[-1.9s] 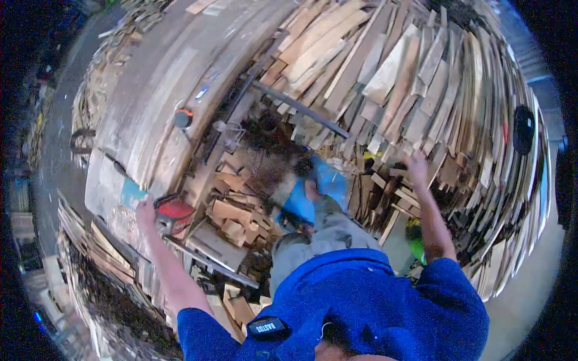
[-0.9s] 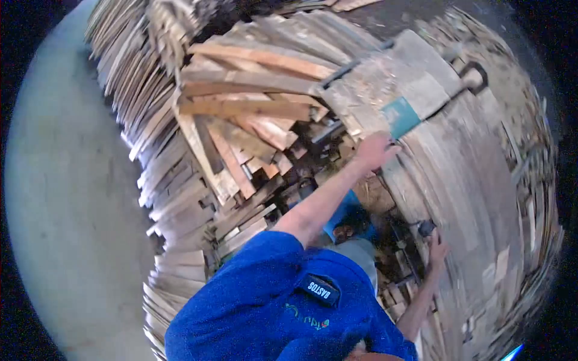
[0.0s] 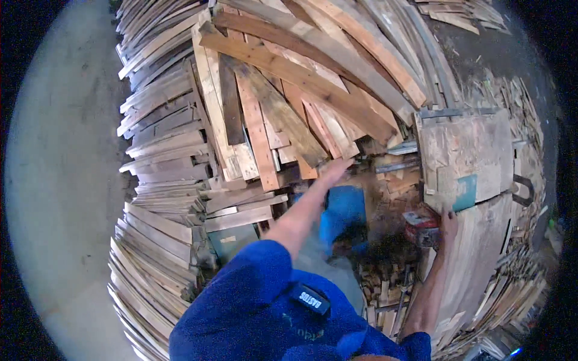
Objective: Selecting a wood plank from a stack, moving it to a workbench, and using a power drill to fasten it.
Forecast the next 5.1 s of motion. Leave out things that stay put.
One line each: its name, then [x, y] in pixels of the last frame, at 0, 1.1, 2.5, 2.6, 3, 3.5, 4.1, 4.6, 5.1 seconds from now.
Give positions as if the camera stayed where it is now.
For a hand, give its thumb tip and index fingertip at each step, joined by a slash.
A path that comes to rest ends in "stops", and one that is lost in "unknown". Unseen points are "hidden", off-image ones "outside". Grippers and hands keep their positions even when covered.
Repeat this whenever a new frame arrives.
long golden-brown wood plank: [298, 79] [299, 158] [445, 264] [442, 268] [451, 262] [446, 278] [431, 239] stops
left hand: [346, 160]/[342, 163] [365, 263]/[367, 257] [461, 295]/[464, 278] [459, 297]/[462, 280] [456, 309]/[456, 295] [456, 285]/[463, 275] [461, 257]/[460, 246] [463, 250]/[464, 235] [455, 252]/[455, 237]
right hand: [436, 200]/[440, 201] [342, 186]/[352, 191] [448, 302]/[463, 298] [445, 303]/[461, 300] [443, 301]/[451, 299] [450, 294]/[452, 295] [462, 270]/[460, 268] [453, 284]/[457, 286] [448, 282]/[448, 286]

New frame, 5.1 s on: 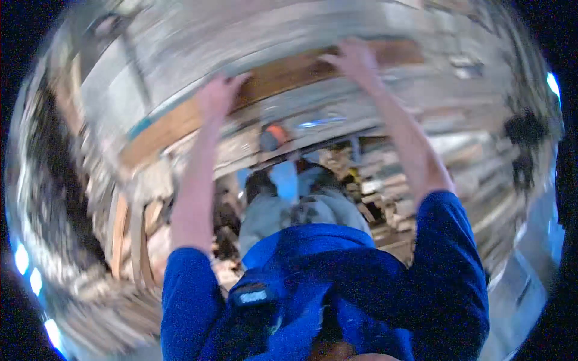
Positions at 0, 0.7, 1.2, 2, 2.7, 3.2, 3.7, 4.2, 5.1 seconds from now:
long golden-brown wood plank: [269, 79] [262, 83] [263, 83] [253, 85] [260, 84] [260, 80] [262, 82] [261, 81] [282, 80]
left hand: [250, 84]/[231, 86] [262, 85]/[237, 73] [261, 84]/[238, 73] [264, 81]/[240, 69] [263, 83]/[239, 71] [262, 82]/[237, 71] [264, 84]/[237, 71] [262, 82]/[236, 70] [254, 88]/[235, 73]
right hand: [326, 62]/[343, 49] [329, 62]/[343, 43] [312, 68]/[320, 50] [307, 64]/[318, 50] [304, 64]/[319, 50] [305, 65]/[317, 51] [306, 67]/[318, 53] [302, 65]/[317, 50] [304, 66]/[312, 58]

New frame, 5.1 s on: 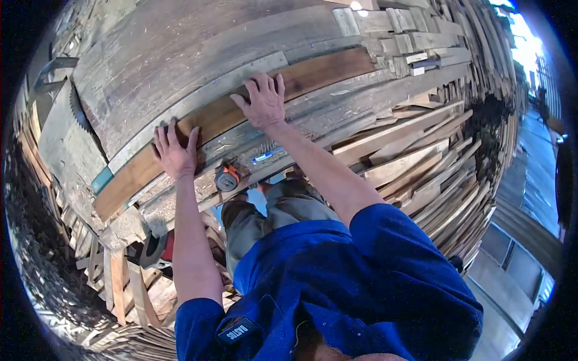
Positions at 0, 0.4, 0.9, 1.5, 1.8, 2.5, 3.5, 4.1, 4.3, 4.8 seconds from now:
long golden-brown wood plank: [221, 115] [220, 115] [209, 118] [183, 107] [221, 135] stops
weathered grey and reddish-brown plank pair: [140, 293] [140, 293] [140, 293] [140, 293] [140, 293] [140, 293] [134, 292] [176, 334] [166, 326] [166, 326]
left hand: [195, 129]/[173, 117] [194, 130]/[172, 119] [196, 136]/[169, 128] [247, 268]/[252, 269] [261, 276]/[267, 275] [145, 273]/[149, 267] [135, 252]/[142, 243] [208, 312]/[213, 308] [178, 292]/[183, 291] [143, 286]/[149, 283]
right hand: [242, 94]/[249, 81] [239, 96]/[248, 82] [245, 89]/[254, 75] [231, 74]/[242, 56] [143, 246]/[136, 233] [152, 263]/[155, 257] [159, 261]/[162, 259] [154, 249]/[163, 243] [158, 249]/[163, 241] [158, 276]/[162, 271]

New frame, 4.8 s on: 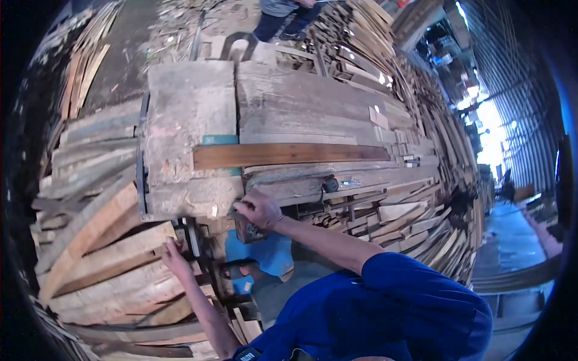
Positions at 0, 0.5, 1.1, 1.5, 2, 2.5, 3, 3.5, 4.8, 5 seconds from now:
left hand: [168, 239]/[175, 243] [234, 200]/[235, 203] [253, 187]/[237, 195] [253, 189]/[238, 195] [256, 187]/[241, 190] [255, 191]/[242, 195] [252, 188]/[236, 196] [252, 189]/[236, 198] [248, 193]/[233, 200] [248, 193]/[233, 199]
right hand: [239, 207]/[246, 205] [240, 201]/[241, 200] [370, 205]/[369, 205] [337, 248]/[336, 251] [356, 271]/[351, 274] [381, 255]/[380, 249] [396, 172]/[388, 166] [353, 167]/[351, 166] unknown

